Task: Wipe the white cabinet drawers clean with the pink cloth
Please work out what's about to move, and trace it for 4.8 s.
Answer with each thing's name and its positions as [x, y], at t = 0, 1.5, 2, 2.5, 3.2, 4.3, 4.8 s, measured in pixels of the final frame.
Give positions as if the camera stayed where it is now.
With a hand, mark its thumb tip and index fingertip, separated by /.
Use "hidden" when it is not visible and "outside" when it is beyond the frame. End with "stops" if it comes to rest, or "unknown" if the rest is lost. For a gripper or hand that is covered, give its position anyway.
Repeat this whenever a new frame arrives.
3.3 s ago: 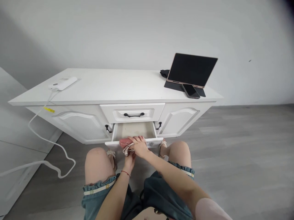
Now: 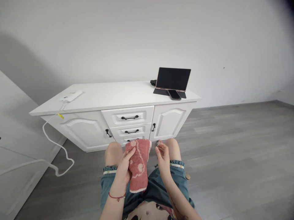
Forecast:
pink patterned cloth: [139, 164] [150, 154] [159, 131] [142, 128] [178, 141] [136, 130] [138, 121]
white drawer with black handle: [130, 117] [130, 117] [130, 117] [129, 117] [130, 129] [129, 142] [129, 142]
left hand: [136, 148]/[135, 146] [141, 143]/[136, 138] [129, 118]/[128, 118] [129, 119]/[127, 118] [129, 131]/[128, 130] [129, 143]/[127, 143] [129, 143]/[127, 143]
right hand: [156, 147]/[158, 146] [152, 145]/[143, 148] [158, 124]/[151, 127] [144, 122]/[137, 126] [180, 133]/[168, 133] [141, 135]/[140, 133] [143, 123]/[139, 122]

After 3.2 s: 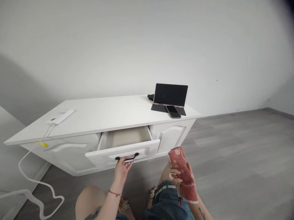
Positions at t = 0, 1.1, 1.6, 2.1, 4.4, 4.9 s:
pink patterned cloth: [183, 174] [134, 157] [136, 142] hidden [107, 167] [107, 157]
white drawer with black handle: [126, 155] [126, 174] stops
left hand: [126, 159]/[125, 158] [125, 176]/[124, 176] [125, 177]/[123, 176] [125, 177]/[121, 179] [124, 178]/[123, 181] [124, 179]/[123, 180]
right hand: [185, 162]/[171, 161] [140, 163]/[138, 160] [141, 145]/[137, 143] unknown

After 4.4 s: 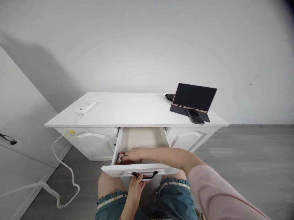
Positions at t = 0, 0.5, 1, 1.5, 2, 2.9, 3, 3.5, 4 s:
pink patterned cloth: [124, 159] [130, 153] [118, 169] [173, 161] [168, 170] [124, 173] [119, 175] [137, 174] [166, 172]
white drawer with black handle: [143, 172] [143, 171] [143, 170] [144, 170] [144, 169] [143, 167] stops
right hand: [131, 162]/[122, 162] [134, 157]/[125, 153] [125, 179]/[117, 170] [176, 174]/[172, 163] [173, 177]/[167, 174] [125, 184]/[118, 175] [121, 185]/[113, 178] [139, 181]/[132, 176] [171, 177]/[164, 173]

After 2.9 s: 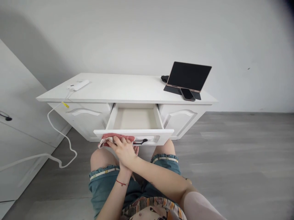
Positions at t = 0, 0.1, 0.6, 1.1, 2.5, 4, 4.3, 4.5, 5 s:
pink patterned cloth: [115, 139] [110, 141] [128, 145] [155, 143] [168, 148] [157, 153] [154, 152] [150, 152] [146, 153]
white drawer with black handle: [134, 139] [134, 139] [135, 137] [134, 137] [135, 114] [137, 111] stops
right hand: [116, 147]/[108, 140] [112, 149]/[104, 143] [130, 150]/[124, 146] [159, 147]/[153, 143] [172, 144]/[162, 144] unknown

